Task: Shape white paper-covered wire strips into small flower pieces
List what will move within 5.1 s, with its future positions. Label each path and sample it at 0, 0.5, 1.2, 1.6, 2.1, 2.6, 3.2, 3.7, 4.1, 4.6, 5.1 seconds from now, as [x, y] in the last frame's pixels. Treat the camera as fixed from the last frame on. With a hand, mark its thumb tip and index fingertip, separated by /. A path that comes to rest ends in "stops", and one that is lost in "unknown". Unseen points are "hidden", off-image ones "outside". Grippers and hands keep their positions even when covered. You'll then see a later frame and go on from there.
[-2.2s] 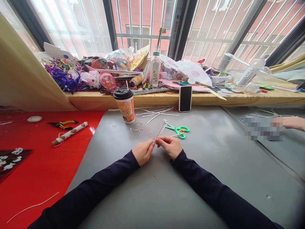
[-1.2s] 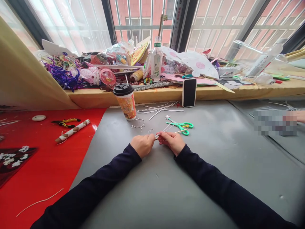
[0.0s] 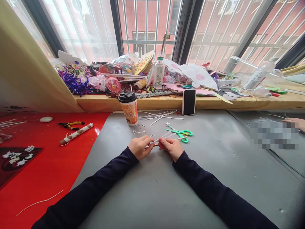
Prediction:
left hand: [154, 145]/[154, 144] [156, 144]/[156, 148] [157, 143]/[156, 150] [156, 142]/[153, 149] [157, 145]/[154, 151] [156, 143]/[153, 148] [156, 145]/[153, 150] [156, 141]/[156, 148] [154, 144]/[151, 147] [156, 144]/[152, 146] [157, 146]/[152, 149]

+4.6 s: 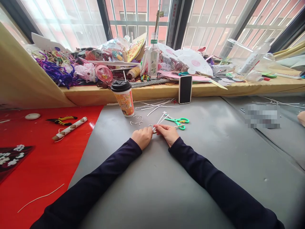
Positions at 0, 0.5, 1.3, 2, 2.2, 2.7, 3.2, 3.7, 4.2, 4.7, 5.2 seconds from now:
left hand: [154, 132]/[150, 135] [155, 134]/[150, 137] [151, 133]/[149, 138] [151, 133]/[149, 139] [153, 133]/[150, 138] [154, 128]/[155, 132] [155, 131]/[156, 133] [156, 132]/[157, 134] [156, 130]/[157, 131] [155, 132]/[157, 132] [156, 133]/[158, 134]

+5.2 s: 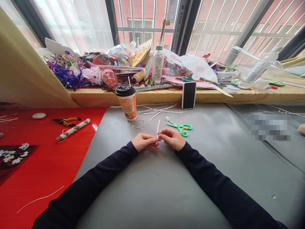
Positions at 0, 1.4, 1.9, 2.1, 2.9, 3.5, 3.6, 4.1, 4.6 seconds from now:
left hand: [158, 139]/[161, 141] [158, 141]/[159, 142] [154, 136]/[154, 141] [156, 139]/[155, 143] [155, 137]/[153, 142] [156, 137]/[155, 143] [155, 137]/[154, 142] [152, 137]/[153, 136] [156, 139]/[156, 139]

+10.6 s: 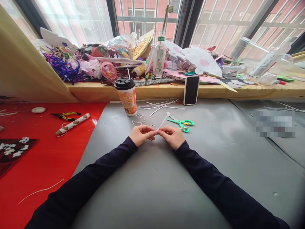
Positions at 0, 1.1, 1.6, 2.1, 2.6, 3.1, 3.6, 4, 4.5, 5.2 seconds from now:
white paper-covered wire strips: [159, 128] [158, 128] [160, 130] [159, 131] [156, 132] [155, 131] [153, 129] [155, 129] stops
left hand: [156, 133]/[155, 133] [156, 134]/[159, 134] [158, 137]/[160, 137] [158, 136]/[160, 137] [158, 136]/[160, 137] [154, 133]/[157, 138] [154, 129]/[156, 130] [157, 134]/[159, 130] [158, 134]/[159, 133] [158, 135]/[159, 132]

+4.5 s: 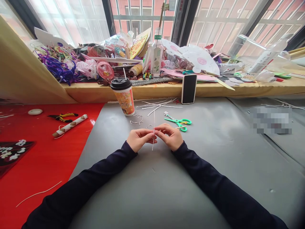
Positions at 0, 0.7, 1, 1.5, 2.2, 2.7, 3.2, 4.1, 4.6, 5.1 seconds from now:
white paper-covered wire strips: [154, 131] [154, 131] [155, 132] [155, 130] [153, 130] [152, 130] [150, 128] stops
left hand: [155, 134]/[156, 133] [154, 135]/[156, 132] [154, 135]/[155, 132] [154, 135]/[156, 132] [154, 139]/[158, 139] [154, 135]/[156, 132] [152, 134]/[154, 132] [149, 129]/[153, 128] [151, 131]/[154, 130] [147, 128]/[151, 127]
right hand: [156, 133]/[154, 129] [156, 132]/[154, 131] [157, 133]/[155, 131] [158, 134]/[156, 131] [159, 134]/[157, 133] [158, 134]/[157, 132] [158, 137]/[153, 134] [152, 134]/[149, 137] [155, 134]/[152, 133] [155, 135]/[153, 133]

